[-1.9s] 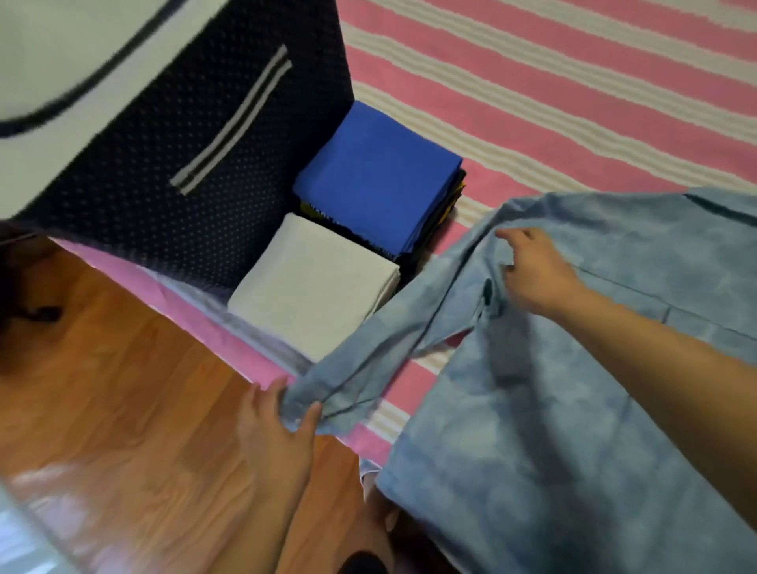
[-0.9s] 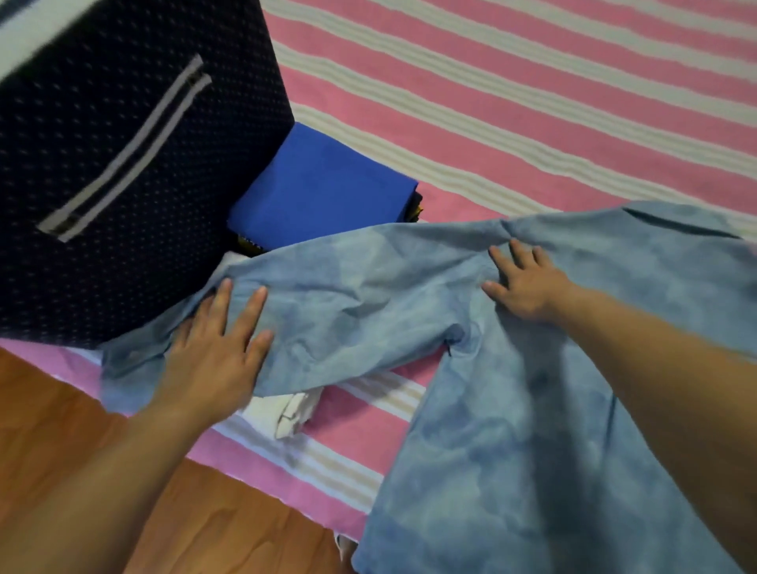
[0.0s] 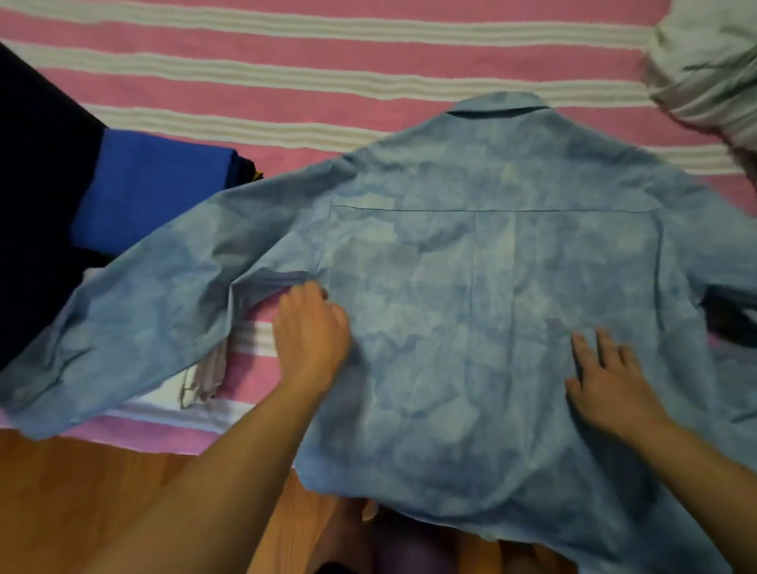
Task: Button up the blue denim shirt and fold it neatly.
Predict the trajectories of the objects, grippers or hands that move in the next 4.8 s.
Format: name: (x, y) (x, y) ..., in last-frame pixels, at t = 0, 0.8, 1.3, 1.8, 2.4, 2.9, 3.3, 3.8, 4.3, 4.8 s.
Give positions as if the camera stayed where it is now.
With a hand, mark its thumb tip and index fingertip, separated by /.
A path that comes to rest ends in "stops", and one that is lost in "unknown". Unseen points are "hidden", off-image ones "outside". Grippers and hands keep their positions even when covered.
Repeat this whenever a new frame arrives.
blue denim shirt: (485, 308) (487, 314) (517, 314) (741, 291) (633, 280) (678, 276) (622, 273) (524, 287) (509, 294) (503, 306)
left hand: (326, 309)/(315, 299) (397, 331)/(388, 323) (530, 361)/(515, 322) (543, 343)/(524, 319) (723, 322)/(728, 261) (744, 332)/(727, 282) (664, 220)/(641, 192) (570, 188)/(561, 157) (430, 423)/(420, 382) (303, 462)/(300, 465)
right hand: (567, 372)/(582, 332) outside (751, 412)/outside outside outside outside outside (714, 237)/(735, 204) (684, 401)/(718, 376) (740, 515)/(746, 528)

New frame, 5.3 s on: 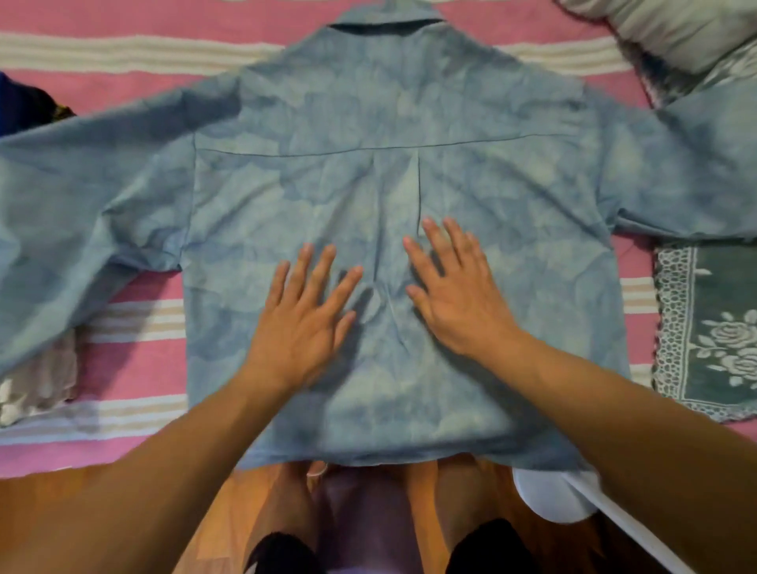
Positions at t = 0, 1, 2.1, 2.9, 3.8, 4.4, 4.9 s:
blue denim shirt: (402, 243) (408, 236) (525, 229) (397, 249) (448, 233) (445, 206) (438, 207)
left hand: (348, 314)/(349, 273) (375, 192)/(372, 145) (304, 12)/(352, 46) (289, 294)/(247, 277) (592, 75)/(553, 70) (598, 80)/(587, 97) (589, 71)/(585, 67)
right hand: (413, 287)/(414, 241) (533, 202)/(551, 179) outside (561, 240)/(594, 229) (588, 251)/(603, 253) (590, 247)/(619, 244) (626, 237)/(617, 244)

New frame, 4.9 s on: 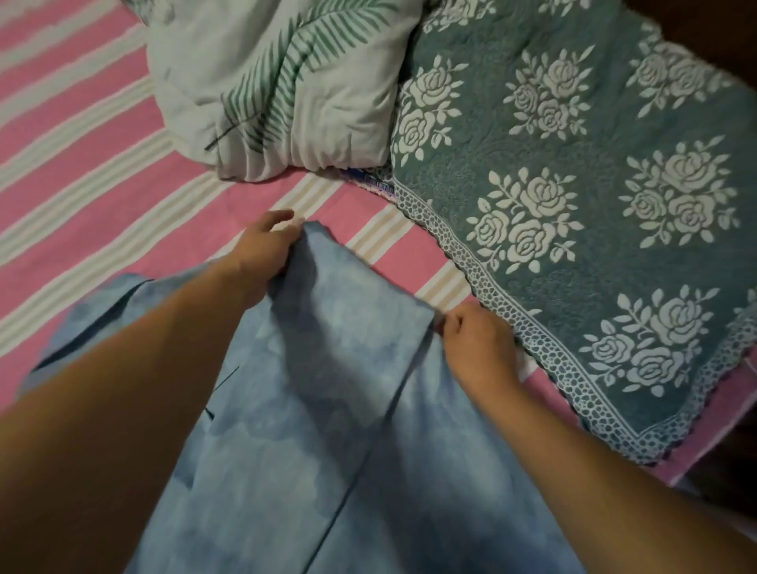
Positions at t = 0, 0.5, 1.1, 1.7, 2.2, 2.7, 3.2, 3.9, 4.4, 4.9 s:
blue denim shirt: (254, 456) (260, 487) outside (262, 474) (293, 417) (302, 400) (305, 383) (309, 389) (310, 368) (306, 379)
left hand: (302, 221)/(302, 214) (248, 535)/(213, 500) (165, 232)/(295, 247) (427, 365)/(400, 318) (427, 374)/(430, 366) (442, 351)/(428, 361) (444, 350)/(427, 360) (434, 366)/(429, 348) (462, 353)/(460, 340) (449, 320)/(441, 319)
right hand: (457, 316)/(454, 329) (424, 312)/(427, 309) (354, 283)/(345, 226) (639, 37)/(622, 56) (677, 3)/(659, 7) (646, 71)/(661, 51) (677, 47)/(666, 34) (661, 78)/(676, 72) outside (625, 46)/(613, 42)

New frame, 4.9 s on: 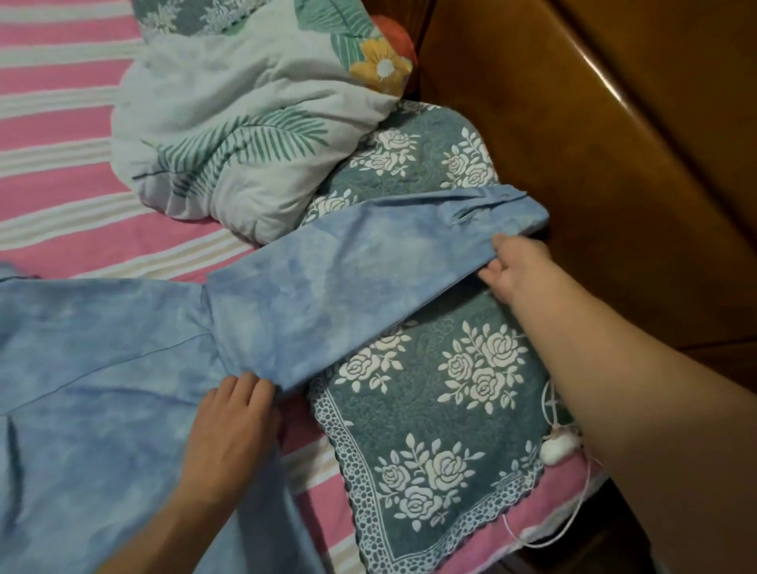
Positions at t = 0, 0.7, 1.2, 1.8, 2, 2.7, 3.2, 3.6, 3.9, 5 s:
blue denim shirt: (89, 432) outside outside outside (42, 509) (44, 474) (47, 483) (56, 496) (36, 506) (56, 518)
left hand: (268, 409)/(263, 405) outside outside (87, 385)/(82, 374) (195, 295)/(180, 316) (206, 384)/(220, 340) (267, 425)/(281, 401) (277, 452)/(293, 409) outside (245, 390)/(253, 372)
right hand: (483, 240)/(483, 232) (312, 76)/(278, 53) outside (260, 449)/(262, 441) (274, 438)/(271, 436) (209, 456)/(236, 404) outside outside outside outside

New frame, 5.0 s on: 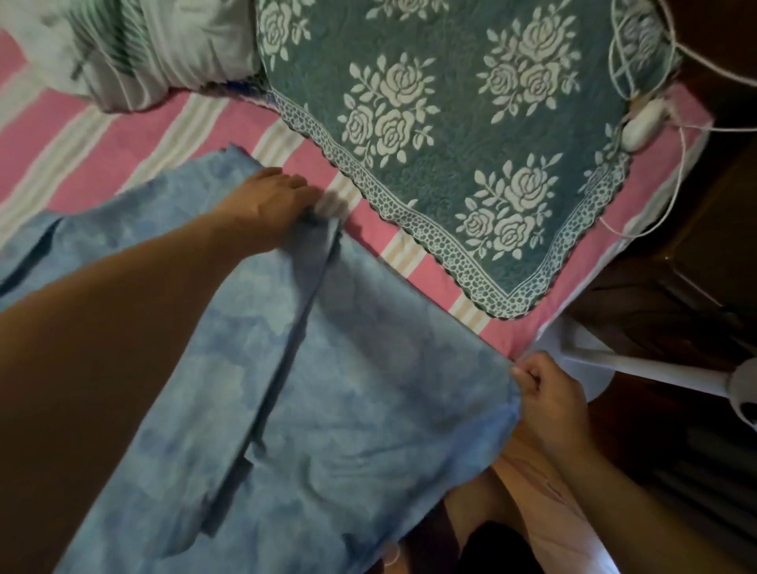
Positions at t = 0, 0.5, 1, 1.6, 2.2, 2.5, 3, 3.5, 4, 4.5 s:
blue denim shirt: (219, 361) (209, 363) (193, 390) (190, 420) outside hidden outside (185, 423) (156, 448) (131, 467)
left hand: (303, 219)/(303, 209) (328, 230)/(325, 203) (247, 477)/(237, 447) (155, 533)/(130, 538) outside unknown
right hand: (516, 375)/(519, 386) (441, 327)/(444, 307) (325, 302)/(319, 281) (199, 392)/(173, 348) outside unknown

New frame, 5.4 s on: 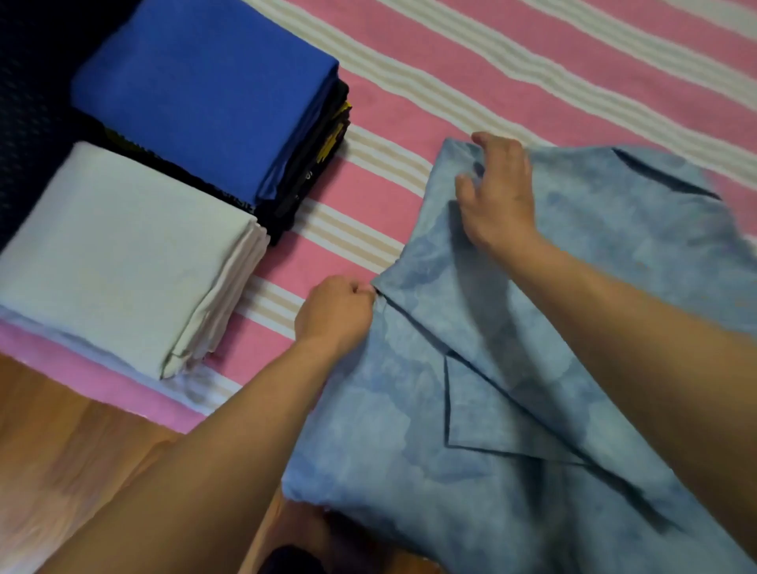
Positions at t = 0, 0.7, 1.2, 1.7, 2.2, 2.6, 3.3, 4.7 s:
blue denim shirt: (556, 355) (578, 378) (586, 381) (583, 383) (583, 370) (586, 372) (616, 398) (578, 370)
left hand: (364, 292)/(356, 312) (317, 421)/(298, 441) (316, 417)/(295, 446) (295, 460)/(280, 475) (282, 459)/(269, 466) (371, 512)/(393, 467) (478, 389)/(464, 378) (321, 504)/(300, 511)
right hand: (464, 178)/(473, 143) (530, 543)/(549, 524) (581, 567)/outside outside outside outside (715, 481)/(756, 463) (422, 197)/(468, 182)

